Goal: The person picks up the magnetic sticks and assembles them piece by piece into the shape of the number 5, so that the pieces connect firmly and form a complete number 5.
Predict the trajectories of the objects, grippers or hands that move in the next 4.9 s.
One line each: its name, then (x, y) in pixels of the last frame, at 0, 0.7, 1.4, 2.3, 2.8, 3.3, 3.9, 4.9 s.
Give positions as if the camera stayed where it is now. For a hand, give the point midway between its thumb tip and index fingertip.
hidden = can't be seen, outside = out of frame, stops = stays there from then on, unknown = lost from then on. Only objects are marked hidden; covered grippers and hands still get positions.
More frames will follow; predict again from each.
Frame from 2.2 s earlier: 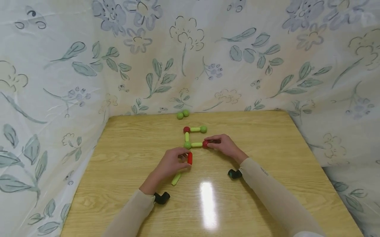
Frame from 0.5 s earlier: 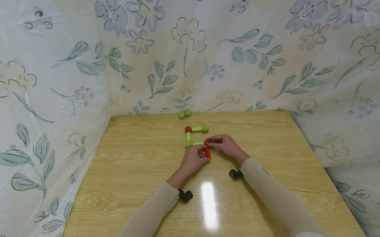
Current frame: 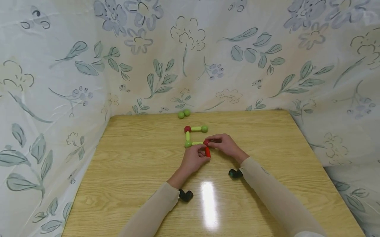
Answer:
left hand: (210, 153) (210, 153) (210, 153) (208, 151) (194, 139) (178, 123) (177, 117) (180, 114)

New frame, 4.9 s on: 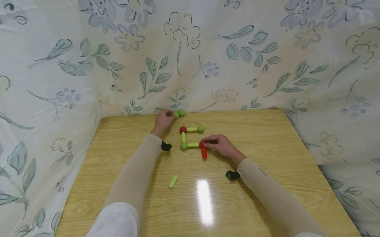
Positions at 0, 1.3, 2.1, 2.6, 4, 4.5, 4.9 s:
green magnetic ball: (176, 115) (172, 117) (171, 123) (174, 131) (188, 148) (194, 156) (199, 160)
left hand: (175, 114) (172, 117) (172, 123) (174, 131) (189, 150) (195, 157) (200, 162)

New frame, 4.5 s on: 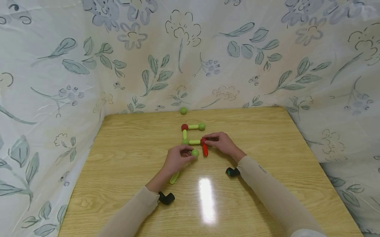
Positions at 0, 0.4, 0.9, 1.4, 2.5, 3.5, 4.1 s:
green magnetic ball: (195, 153) (200, 157) (204, 160) stops
left hand: (196, 154) (201, 159) (206, 161) (207, 160) (208, 160) (183, 153) (175, 168)
right hand: (205, 140) (205, 140) (205, 140) (205, 140) (205, 140) (217, 144) (213, 154)

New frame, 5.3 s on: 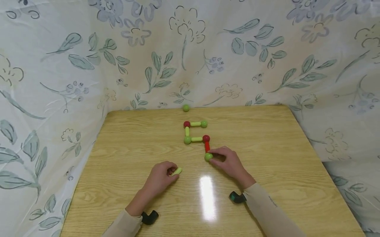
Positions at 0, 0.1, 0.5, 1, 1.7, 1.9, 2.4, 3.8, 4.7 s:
yellow-green magnetic stick: (176, 172) (177, 172) (179, 169) (187, 159) (195, 156) (197, 156) stops
left hand: (180, 174) (180, 173) (182, 170) (190, 160) (197, 157) (199, 157) (202, 157) (191, 139) (180, 116)

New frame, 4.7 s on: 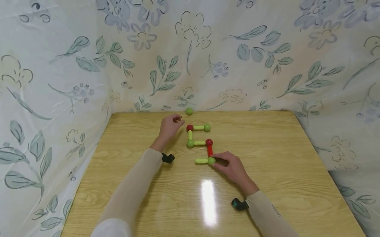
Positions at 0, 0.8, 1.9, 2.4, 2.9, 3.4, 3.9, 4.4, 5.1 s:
green magnetic ball: (189, 111) (189, 111) (190, 110) (187, 112) (182, 114) (181, 116) (180, 124) (179, 135) (182, 149)
left hand: (184, 120) (186, 112) (190, 111) (188, 113) (183, 115) (182, 117) (181, 125) (180, 136) (182, 152)

